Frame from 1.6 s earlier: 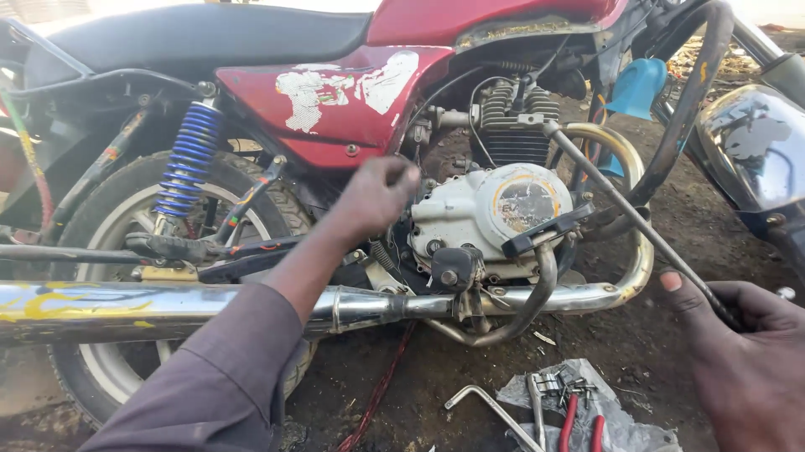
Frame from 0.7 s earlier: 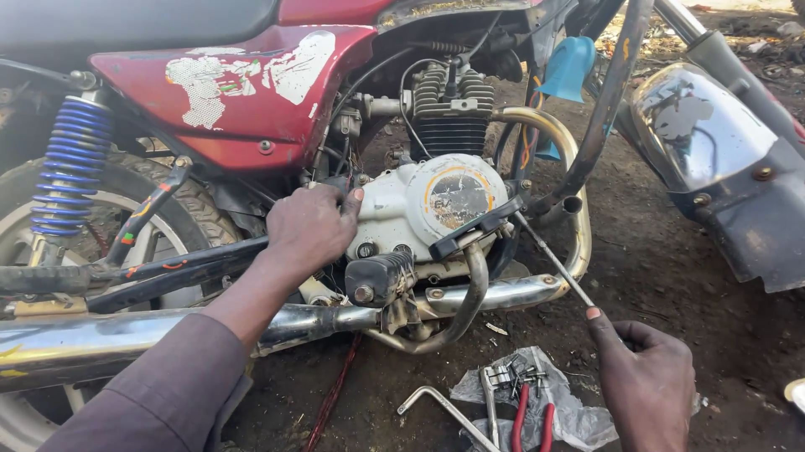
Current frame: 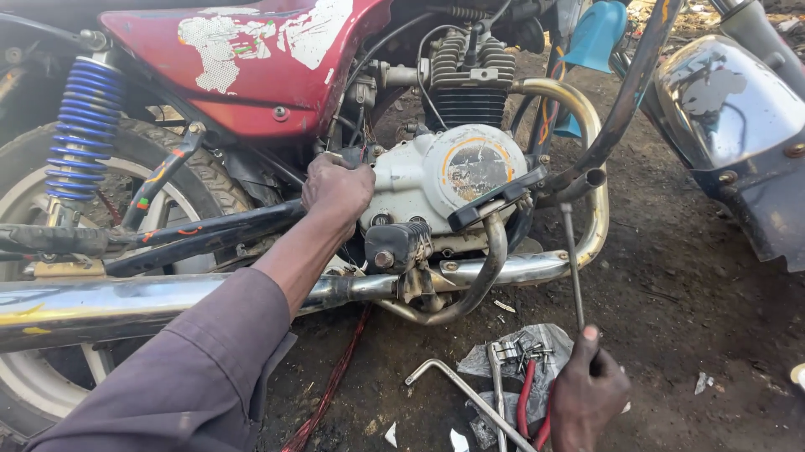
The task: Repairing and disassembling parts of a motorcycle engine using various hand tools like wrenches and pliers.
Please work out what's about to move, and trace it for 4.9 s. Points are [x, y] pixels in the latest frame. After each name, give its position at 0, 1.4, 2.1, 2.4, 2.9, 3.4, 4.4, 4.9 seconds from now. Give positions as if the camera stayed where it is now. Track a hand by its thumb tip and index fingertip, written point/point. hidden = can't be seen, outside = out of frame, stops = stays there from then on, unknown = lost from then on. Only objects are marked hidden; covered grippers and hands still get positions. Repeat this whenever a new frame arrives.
T-handle socket wrench: [577, 301] [599, 330] stops
left hand: [363, 174]/[348, 169] [359, 166]/[355, 180] [347, 159]/[339, 163] [345, 160]/[340, 162] [353, 166]/[345, 176] [343, 165]/[348, 167] [359, 167]/[354, 185] [349, 164]/[340, 159]
right hand: [592, 329]/[570, 368] [538, 131]/[515, 97] [402, 103]/[416, 124] [410, 133]/[415, 130] [414, 124]/[415, 124] [413, 123]/[413, 123] stops

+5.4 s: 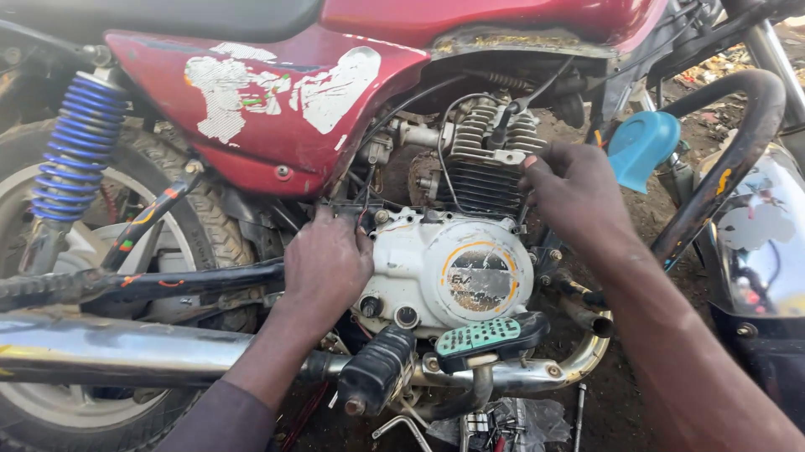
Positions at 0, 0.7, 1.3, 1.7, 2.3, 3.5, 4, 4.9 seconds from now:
left hand: [361, 238]/[353, 243] [368, 228]/[358, 252] [367, 230]/[355, 247] [368, 230]/[354, 252] [367, 231]/[358, 247] [527, 236]/[515, 229] [510, 227]/[524, 236] [573, 223]/[546, 215]
right hand: [532, 167]/[520, 172] [527, 210]/[521, 214] [536, 226]/[523, 230] [515, 218]/[519, 220] [547, 236]/[535, 219] [538, 262]/[536, 231] [544, 249]/[529, 229] [539, 249]/[550, 229]

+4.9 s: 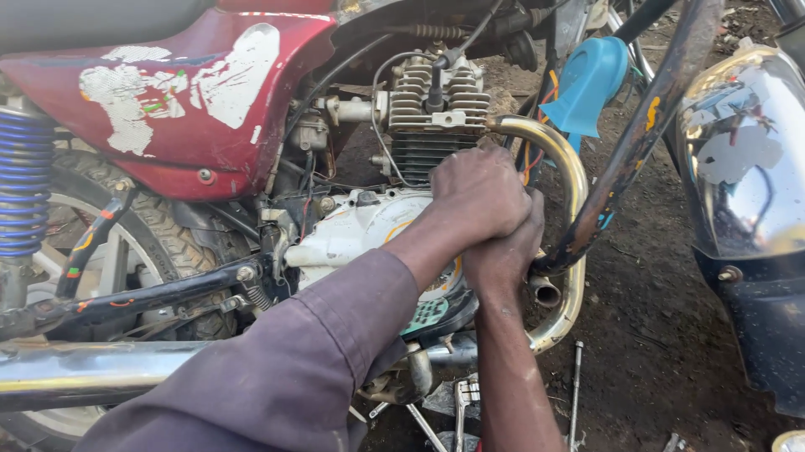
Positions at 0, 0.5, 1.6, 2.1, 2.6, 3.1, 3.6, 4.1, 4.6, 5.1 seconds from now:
left hand: [519, 183]/[496, 177] [519, 188]/[502, 187] [462, 191]/[463, 193] [529, 189]/[485, 193] [565, 198]/[481, 188] [527, 197]/[478, 183] [320, 193]/[297, 201] [294, 226]/[293, 255] [296, 238]/[296, 250] [287, 241]/[297, 253]
right hand: [487, 216]/[497, 193] [493, 221]/[493, 200] [503, 220]/[493, 193] [490, 222]/[480, 193] [480, 226]/[474, 206] [501, 211]/[491, 187] [498, 217]/[496, 193] [484, 205]/[491, 190] [489, 207]/[485, 193] [469, 201]/[474, 208]

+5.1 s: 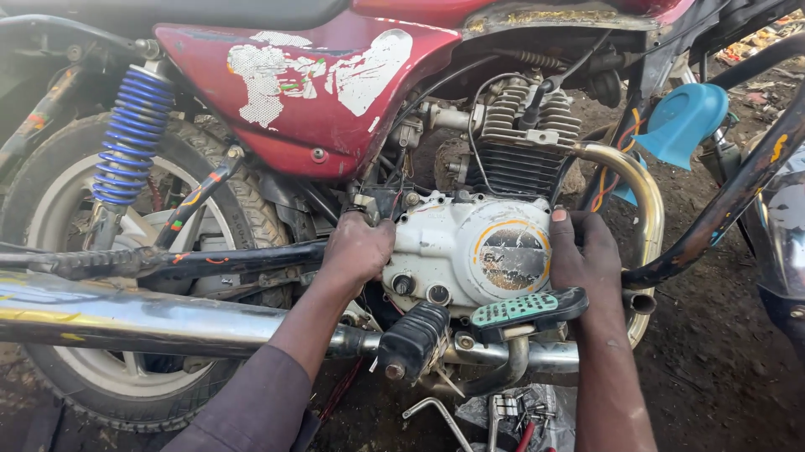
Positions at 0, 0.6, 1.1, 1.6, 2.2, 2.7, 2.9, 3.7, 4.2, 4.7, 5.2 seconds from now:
left hand: [384, 224]/[382, 238] [371, 282]/[364, 253] [403, 245]/[381, 226] [386, 251]/[386, 237] [400, 252]/[379, 235] [404, 256]/[381, 237] [401, 252]/[380, 234] [362, 241]/[387, 219] [373, 255]/[366, 238] [396, 230]/[388, 228] [379, 228]/[379, 219]
right hand: [562, 210]/[557, 219] [558, 250]/[569, 262] [532, 247]/[536, 265] [554, 242]/[544, 273] [567, 244]/[550, 269] [565, 245]/[546, 265] [563, 243]/[546, 246] [577, 269]/[556, 278] [578, 261]/[553, 285] [576, 262]/[550, 270] [577, 260]/[546, 287]

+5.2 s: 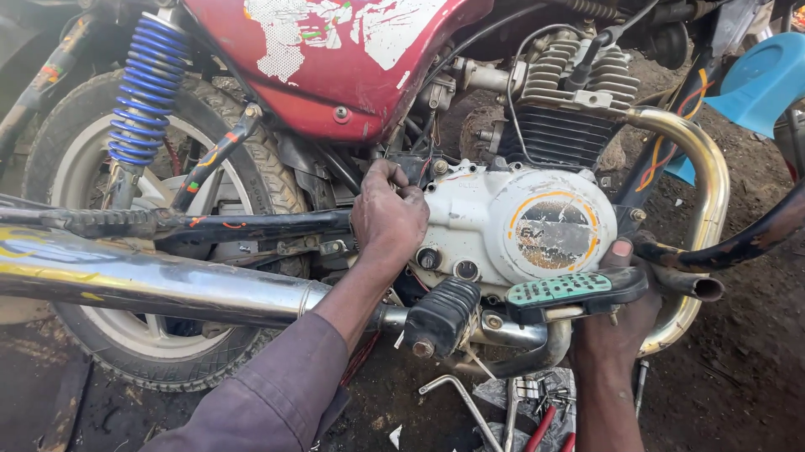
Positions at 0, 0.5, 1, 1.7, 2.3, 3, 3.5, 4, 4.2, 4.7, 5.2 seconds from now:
T-handle socket wrench: [640, 392] [640, 392] [640, 392] [640, 392] [640, 392] [640, 392] [640, 392] [640, 392] [640, 392] [640, 392] [692, 414]
red-handled pliers: [551, 434] [551, 434] [551, 434] [551, 434] [551, 434] [551, 434] outside [594, 451] outside outside outside
left hand: [404, 198]/[405, 188] [416, 193]/[411, 200] [412, 188]/[406, 184] [416, 183]/[403, 193] [419, 183]/[408, 197] [422, 178]/[405, 191] [419, 178]/[409, 200] [424, 180]/[399, 200] stops
right hand: [628, 239]/[587, 268] [598, 231]/[587, 248] [607, 238]/[591, 252] [607, 239]/[592, 252] [619, 264]/[600, 275] [545, 420]/[546, 419] outside outside outside [641, 425]/[621, 425] [700, 427]/[680, 417]

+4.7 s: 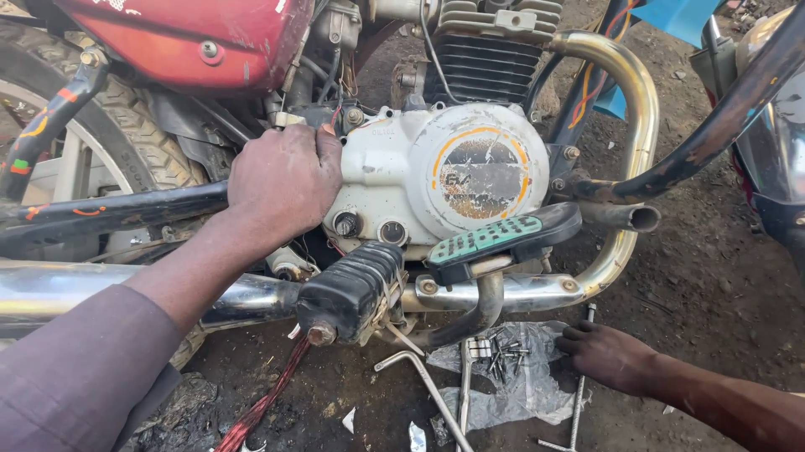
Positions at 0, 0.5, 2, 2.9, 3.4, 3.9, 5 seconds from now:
T-handle socket wrench: [581, 383] [633, 353] [700, 277] [650, 243] [643, 262] [648, 277] [642, 266]
left hand: [327, 129]/[304, 157] [328, 131]/[307, 164] [330, 128]/[305, 162] [331, 127]/[304, 161] [324, 126]/[301, 166] [341, 135]/[318, 172] [332, 129]/[300, 166]
right hand: [586, 363]/[569, 367] [640, 361]/[621, 353] [669, 241]/[626, 262] [722, 269]/[742, 278] [718, 240]/[693, 256] [682, 236]/[670, 246] [672, 233]/[658, 240]

